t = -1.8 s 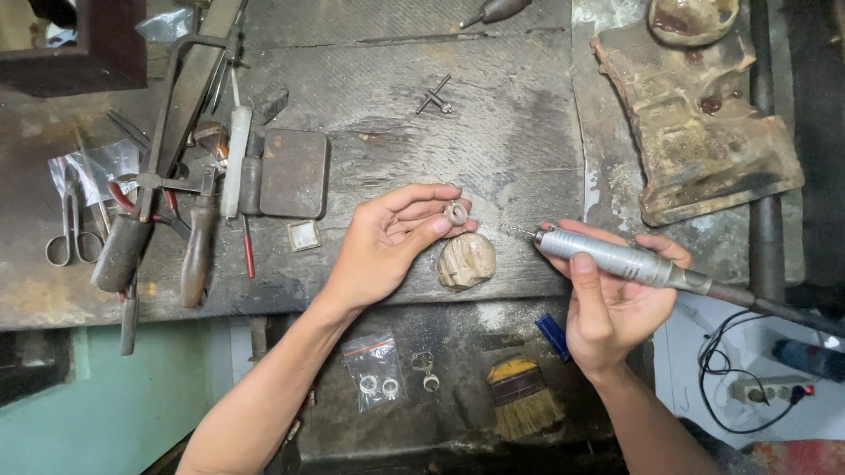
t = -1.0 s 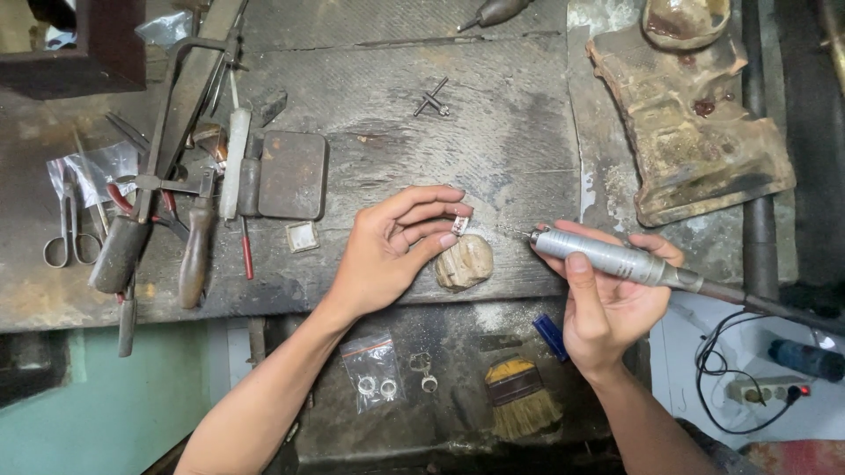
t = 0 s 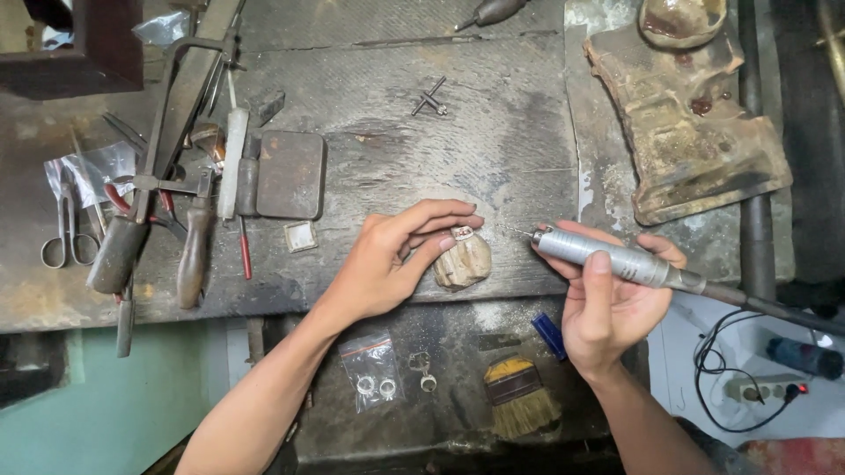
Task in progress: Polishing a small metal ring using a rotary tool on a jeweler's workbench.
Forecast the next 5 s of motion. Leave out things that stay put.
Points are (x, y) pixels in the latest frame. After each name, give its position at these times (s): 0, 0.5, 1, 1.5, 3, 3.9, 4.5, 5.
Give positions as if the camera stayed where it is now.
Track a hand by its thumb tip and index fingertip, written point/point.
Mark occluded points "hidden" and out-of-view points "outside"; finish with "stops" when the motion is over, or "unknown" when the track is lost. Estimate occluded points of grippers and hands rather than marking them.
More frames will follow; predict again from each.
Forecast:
silver rotary tool handpiece: (609, 259) (604, 261) (594, 268) (593, 274) (589, 265) (588, 260) (622, 282) (620, 278)
left hand: (453, 238)/(472, 210) (455, 242)/(470, 211) (457, 244)/(468, 218) (459, 242)/(459, 245) (460, 239)/(452, 244) (461, 238)/(450, 245) (458, 238)/(458, 241) (457, 237)/(455, 238)
right hand: (594, 255)/(637, 238) (590, 257)/(630, 245) (574, 264)/(618, 255) (561, 266)/(621, 262) (535, 258)/(574, 243) (533, 256)/(567, 238) (594, 280)/(649, 277) (591, 275)/(648, 271)

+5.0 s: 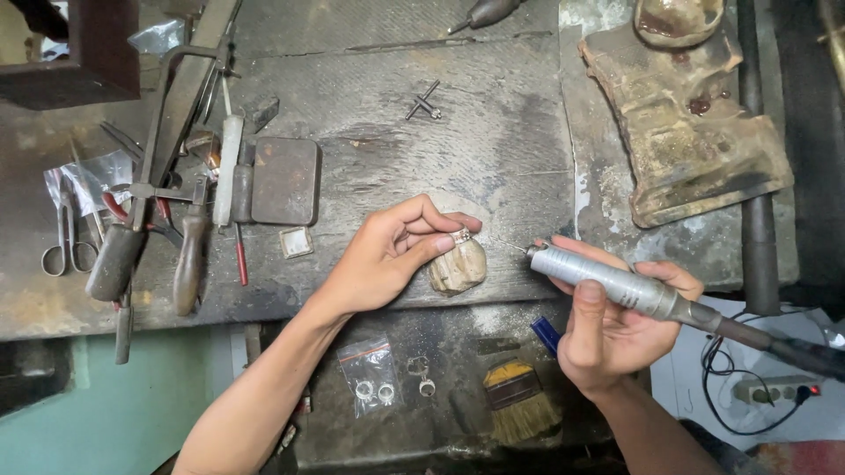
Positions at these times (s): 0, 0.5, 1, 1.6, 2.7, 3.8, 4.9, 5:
small silver ring: (462, 236) (436, 208) (436, 214) (462, 239) stops
silver rotary tool handpiece: (613, 281) (612, 276) (611, 271) (605, 275) (584, 285) (584, 288) (605, 293) (603, 294)
left hand: (450, 240)/(448, 241) (427, 209)/(441, 191) (427, 211)/(446, 199) (453, 242)/(465, 232) (455, 249)/(453, 253) (455, 248)/(443, 253) (454, 246)/(447, 250) (455, 246)/(448, 248)
right hand: (584, 278)/(642, 273) (591, 273)/(641, 268) (596, 270)/(640, 261) (588, 280)/(638, 273) (559, 286)/(613, 284) (534, 282)/(572, 268) (564, 285)/(610, 276) (563, 287)/(607, 280)

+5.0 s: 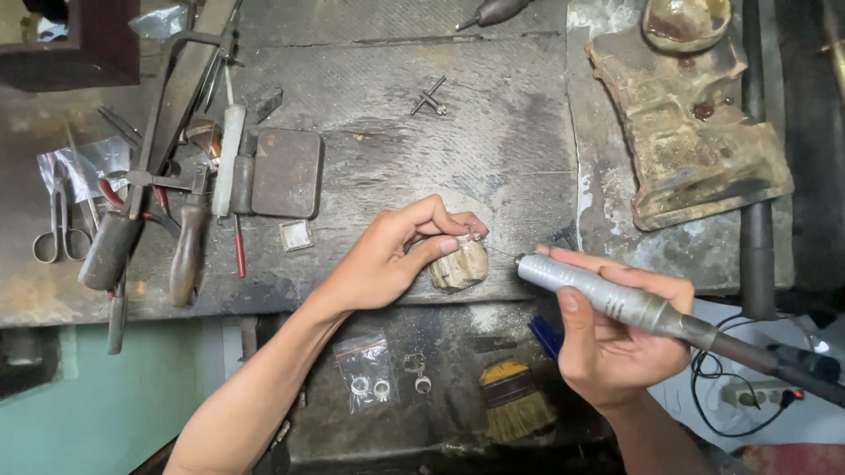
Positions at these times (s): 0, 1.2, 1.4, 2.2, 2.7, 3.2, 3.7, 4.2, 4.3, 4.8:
silver rotary tool handpiece: (605, 292) (574, 294) (572, 293) (578, 287) (604, 301) (582, 295) (570, 301) (566, 300) (566, 299) (601, 318)
right hand: (565, 284)/(609, 278) (522, 280)/(570, 275) (521, 279)/(573, 275) (528, 276)/(581, 267) (565, 293)/(617, 286) (542, 287)/(592, 282) (528, 287)/(576, 287) (511, 281)/(565, 282) (513, 280)/(566, 280) (557, 304)/(618, 302)

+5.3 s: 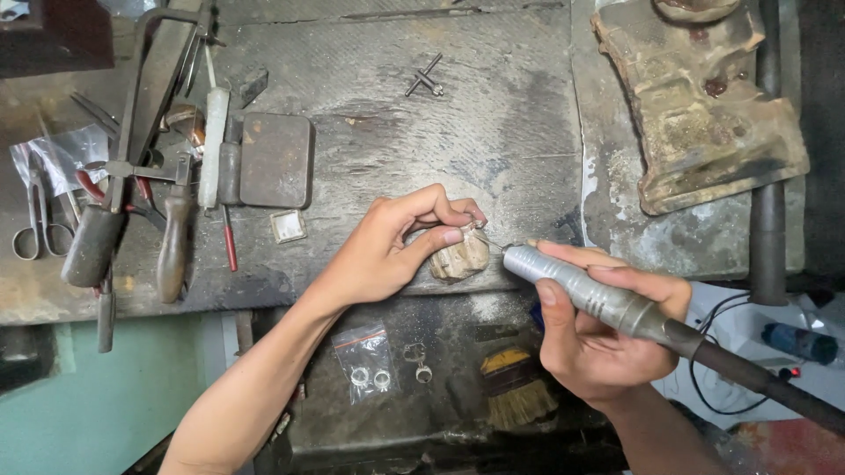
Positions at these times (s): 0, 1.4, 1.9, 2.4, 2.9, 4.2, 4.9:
silver rotary tool handpiece: (591, 292) (575, 289) (602, 299) (590, 293) (577, 289) (592, 291) (578, 287)
right hand: (546, 284)/(599, 277) (515, 274)/(563, 263) (552, 289)/(610, 280) (539, 282)/(596, 278) (517, 276)/(573, 270) (540, 277)/(598, 273) (517, 273)/(577, 262)

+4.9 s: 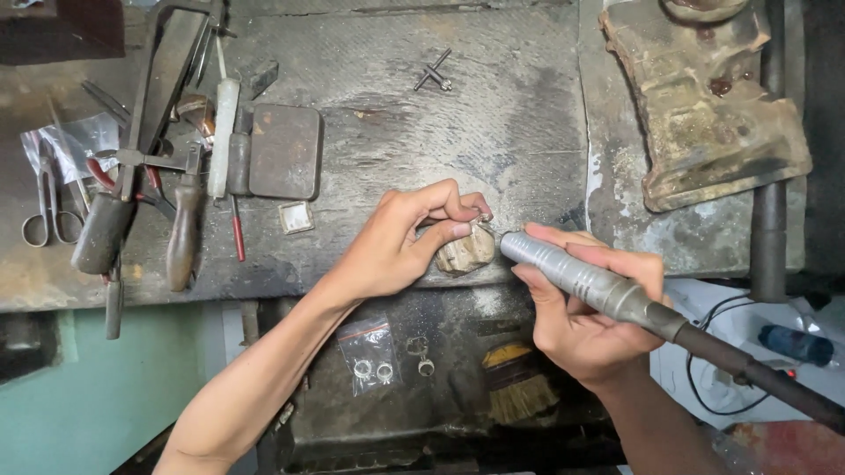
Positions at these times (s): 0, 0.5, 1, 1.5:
silver rotary tool handpiece: (584, 278) (585, 273) (621, 291) (592, 283)
right hand: (523, 265)/(583, 254) (519, 261)/(578, 249) (566, 278)/(637, 275) (539, 271)/(605, 270)

